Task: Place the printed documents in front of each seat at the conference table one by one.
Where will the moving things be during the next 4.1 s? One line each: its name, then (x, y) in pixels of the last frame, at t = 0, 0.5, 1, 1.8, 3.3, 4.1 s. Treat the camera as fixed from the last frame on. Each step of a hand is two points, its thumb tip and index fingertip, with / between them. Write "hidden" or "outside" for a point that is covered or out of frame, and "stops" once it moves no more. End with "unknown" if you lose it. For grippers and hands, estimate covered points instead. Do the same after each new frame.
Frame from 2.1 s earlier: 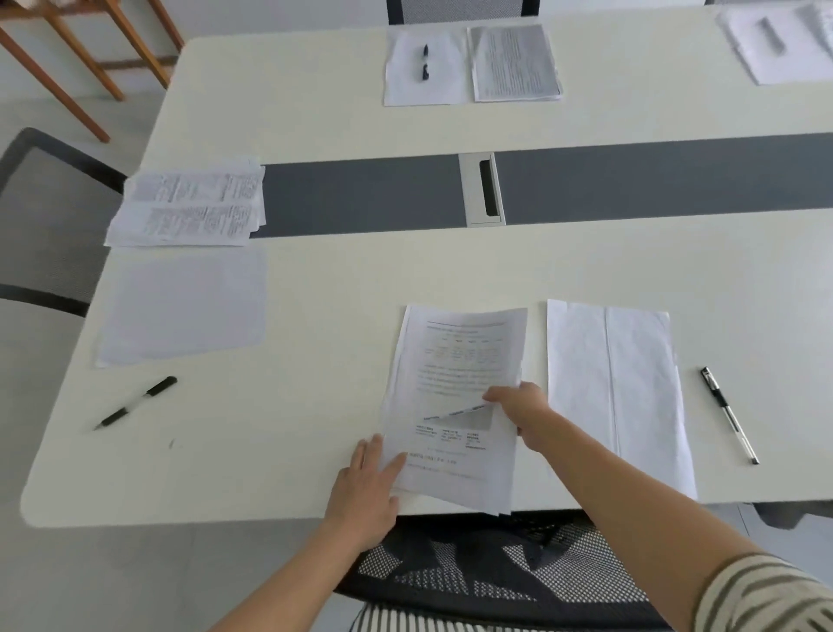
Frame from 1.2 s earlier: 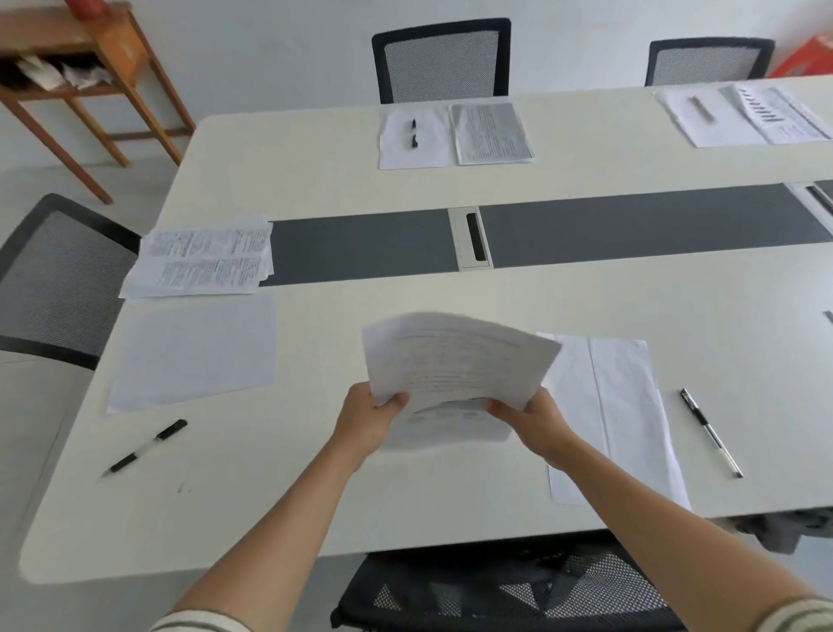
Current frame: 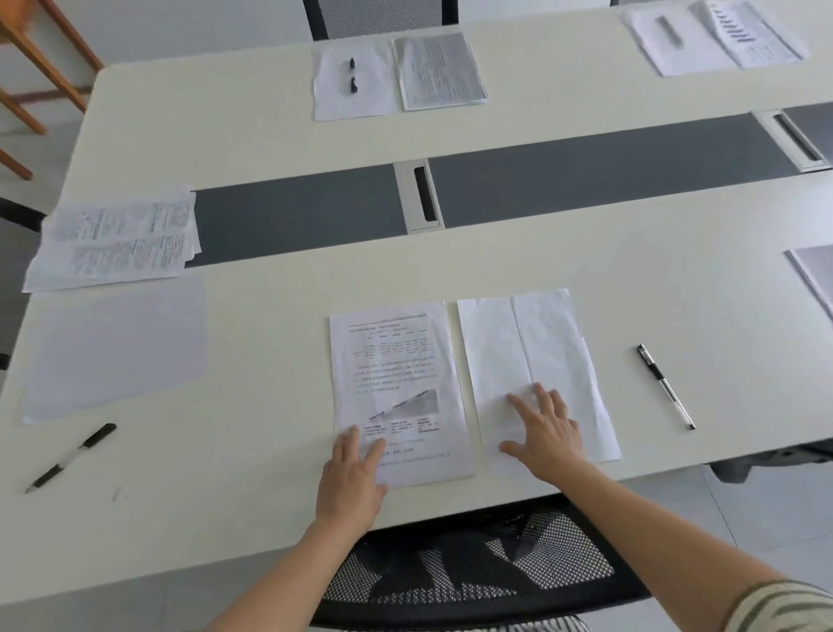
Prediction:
clear pen with black cap: (665, 386) (665, 386) (665, 386) (512, 381) hidden hidden
left hand: (386, 477)/(381, 430) (386, 480)/(378, 432) (384, 482)/(379, 433) (387, 479)/(381, 430) outside outside
right hand: (499, 441)/(510, 390) (489, 440)/(499, 390) (617, 380)/(633, 361) (523, 405)/(523, 404) outside outside

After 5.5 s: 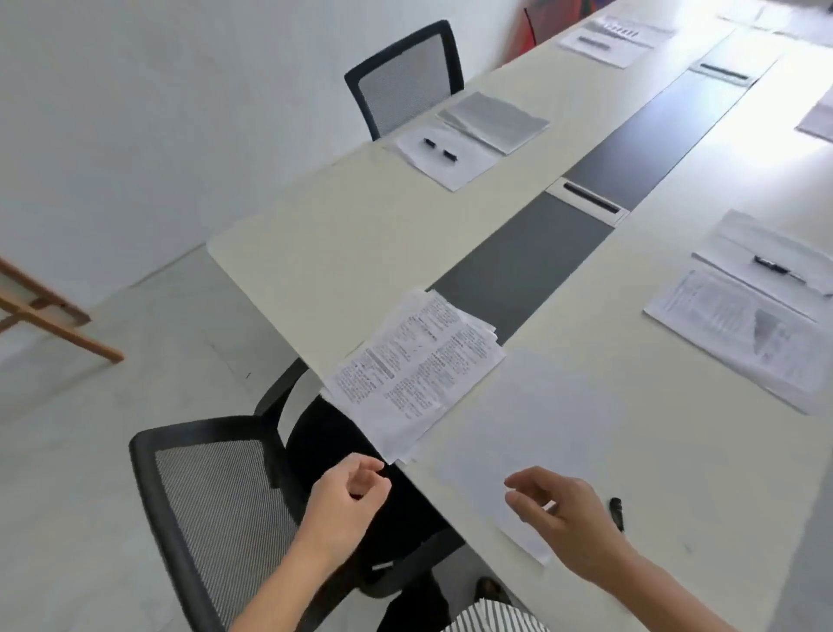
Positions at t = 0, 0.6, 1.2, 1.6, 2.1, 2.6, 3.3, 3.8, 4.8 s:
two-column printed document stack: (413, 371) (412, 365) (401, 374) (408, 380) (414, 389) (403, 394) (413, 330) (420, 327) (406, 344)
left hand: (388, 480)/(388, 469) (369, 410)/(377, 375) (364, 435)/(376, 397) (365, 436)/(376, 400) (365, 413)/(368, 392) (378, 381)/(371, 368) (366, 331)/(369, 313) (361, 363)/(372, 355) (370, 402)/(357, 367)
right hand: (508, 498)/(504, 495) (438, 390)/(448, 397) (428, 352)/(433, 353) (441, 371)/(448, 365) (445, 396)/(447, 399) (437, 389)/(433, 391) (446, 345)/(450, 323) (457, 345)/(447, 347) (440, 377)/(451, 358)

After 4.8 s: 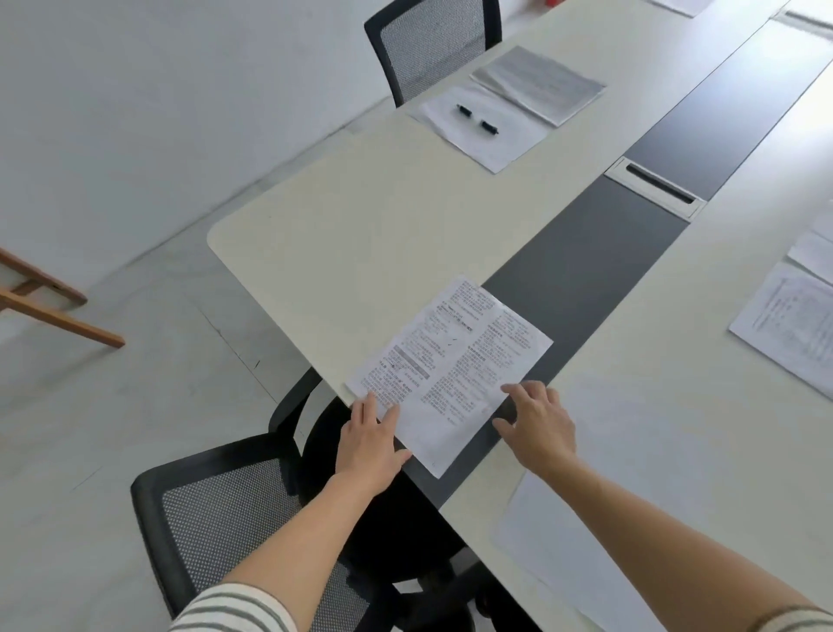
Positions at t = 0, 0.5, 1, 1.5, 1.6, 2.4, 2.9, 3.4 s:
two-column printed document stack: (450, 371) (439, 350) stops
smooth blank white paper: (609, 502) (609, 502) (609, 502) (572, 474) (555, 459) (541, 451) stops
pen with black cap and black grip: (751, 617) (751, 617) (751, 617) (751, 617) (751, 617) outside (545, 456) (534, 448)
left hand: (410, 445)/(393, 398) (393, 420)/(379, 375) (503, 525)/(513, 487) (463, 513)/(481, 473) (452, 503)/(466, 462) (462, 527)/(477, 481) (458, 527)/(477, 478) (453, 525)/(473, 478)
right hand: (494, 417)/(504, 391) (477, 398)/(482, 365) (646, 482)/(686, 459) (584, 520)/(607, 465) (567, 508)/(590, 453) (680, 593)/(693, 589) (546, 431)/(562, 438) (534, 503)/(560, 456)

